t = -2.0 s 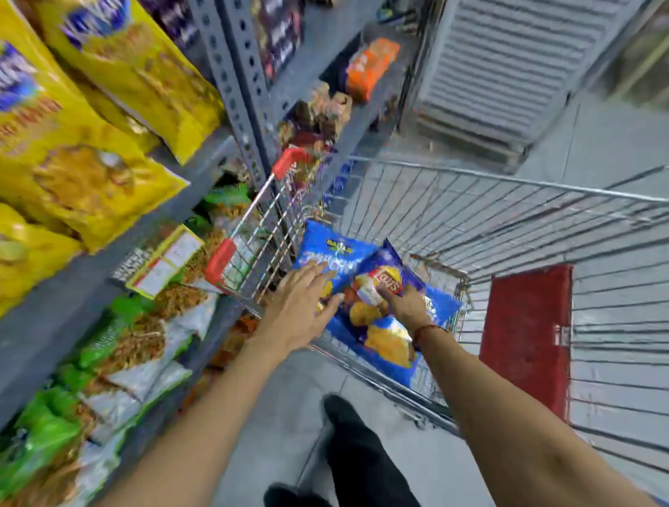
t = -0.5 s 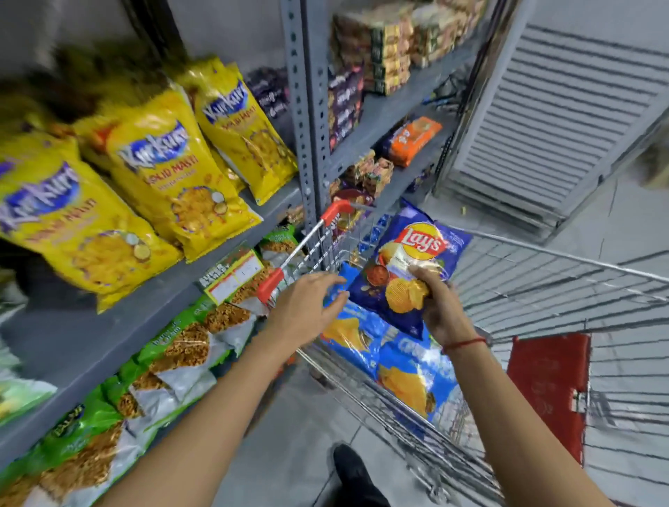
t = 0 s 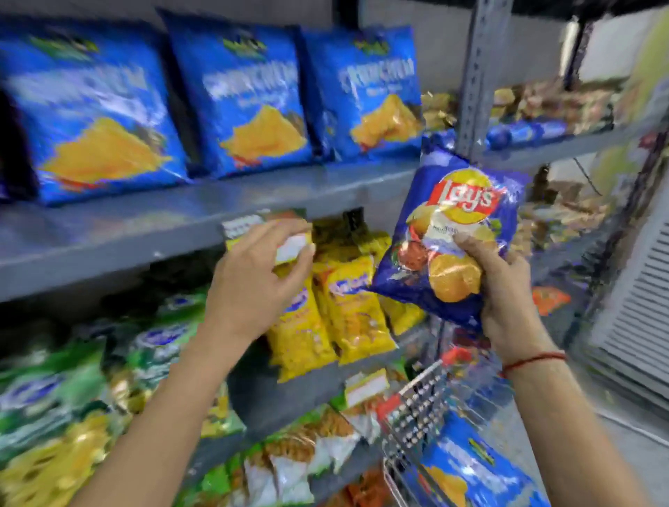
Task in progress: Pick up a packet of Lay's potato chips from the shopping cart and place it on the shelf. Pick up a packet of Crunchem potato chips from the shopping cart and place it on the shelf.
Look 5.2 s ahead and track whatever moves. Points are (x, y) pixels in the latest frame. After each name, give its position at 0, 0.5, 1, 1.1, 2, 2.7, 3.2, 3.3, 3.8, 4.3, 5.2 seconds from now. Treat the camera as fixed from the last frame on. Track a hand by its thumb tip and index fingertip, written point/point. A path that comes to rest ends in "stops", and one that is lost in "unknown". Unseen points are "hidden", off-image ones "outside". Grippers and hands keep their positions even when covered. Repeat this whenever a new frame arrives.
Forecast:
dark blue Lay's chips packet: (450, 238) (191, 124) outside outside outside stops
blue Crunchem chips packet: (468, 473) (468, 473) (468, 473) (468, 473) (468, 473) (468, 473) (472, 461) (470, 464) (464, 471) (499, 426) (436, 88)
left hand: (312, 246)/(310, 231) outside outside outside outside (441, 396)/(431, 392) (457, 457)/(443, 431) (454, 460)/(439, 431) (456, 484)/(438, 464) (492, 444)/(472, 429) (411, 135)/(381, 113)
right hand: (453, 239)/(455, 232) (92, 107)/(104, 95) outside outside (68, 147)/(98, 129) (492, 399)/(499, 395) (482, 476)/(505, 493) (475, 469)/(494, 488) (468, 477)/(495, 495) (498, 438)/(521, 443) (443, 121)/(474, 96)

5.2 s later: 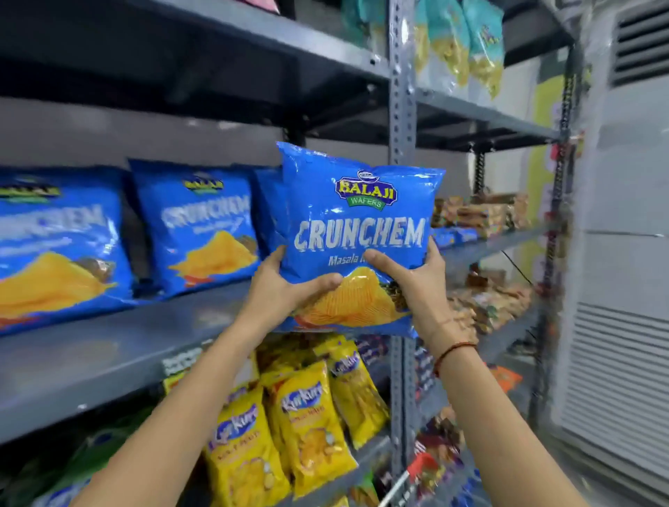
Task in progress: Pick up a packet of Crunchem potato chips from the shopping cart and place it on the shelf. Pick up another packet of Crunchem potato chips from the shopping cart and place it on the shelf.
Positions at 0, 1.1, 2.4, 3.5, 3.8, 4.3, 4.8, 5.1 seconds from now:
blue Crunchem chips packet: (355, 243) (209, 232) hidden hidden hidden hidden (196, 238) (196, 238)
blue Crunchem chips packet: hidden hidden outside outside (499, 473) (339, 284) (67, 225) (15, 251)
left hand: (340, 278)/(317, 252) (205, 250)/(157, 218) outside outside outside/(448, 461) (316, 344)/(268, 288) (58, 295)/outside (10, 304)/outside
right hand: (367, 260)/(391, 237) (252, 237)/(285, 220) outside outside (511, 497)/(527, 480) (353, 311)/(375, 286) (93, 239)/(171, 200) (34, 250)/(97, 222)

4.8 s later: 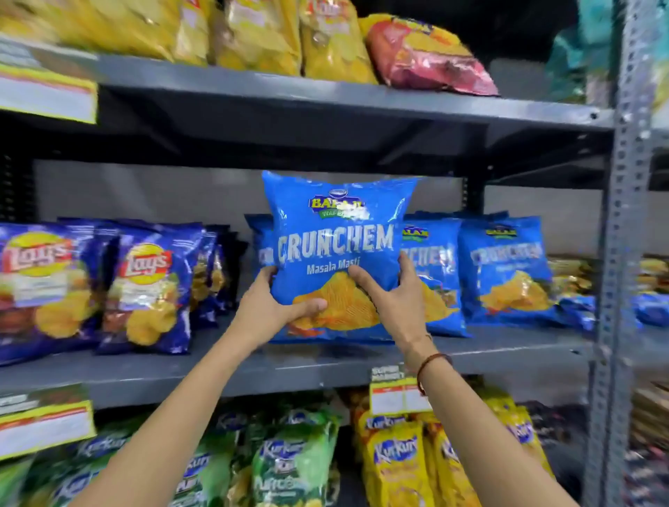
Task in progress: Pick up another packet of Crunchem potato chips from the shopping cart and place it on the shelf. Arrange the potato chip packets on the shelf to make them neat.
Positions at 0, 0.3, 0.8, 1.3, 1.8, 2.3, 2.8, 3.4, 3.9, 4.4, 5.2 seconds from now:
blue Crunchem chips packet: (429, 277) (429, 277) (429, 277) (429, 277) (429, 277) (429, 277) (429, 277) (429, 277) (429, 277) (429, 277) (410, 271)
blue Crunchem chips packet: (337, 258) (299, 270) (296, 274) (301, 275) (301, 275) (301, 275) (301, 275) (296, 276) stops
left hand: (332, 304)/(288, 266) (294, 303)/(258, 277) (284, 307)/(251, 279) (156, 333)/(131, 308) (122, 357)/(111, 368) (119, 358)/(112, 366) (139, 338)/(126, 337) (279, 304)/(244, 277) (287, 319)/(255, 276) (286, 270)/(252, 240) (407, 289)/(361, 270)
right hand: (352, 269)/(391, 245) (310, 271)/(337, 255) (308, 275)/(347, 254) (182, 292)/(216, 268) (133, 331)/(169, 298) (141, 329)/(178, 300) (210, 282)/(228, 268) (306, 277)/(341, 258) (299, 280)/(332, 258) (340, 265)/(369, 244) (423, 269)/(436, 260)

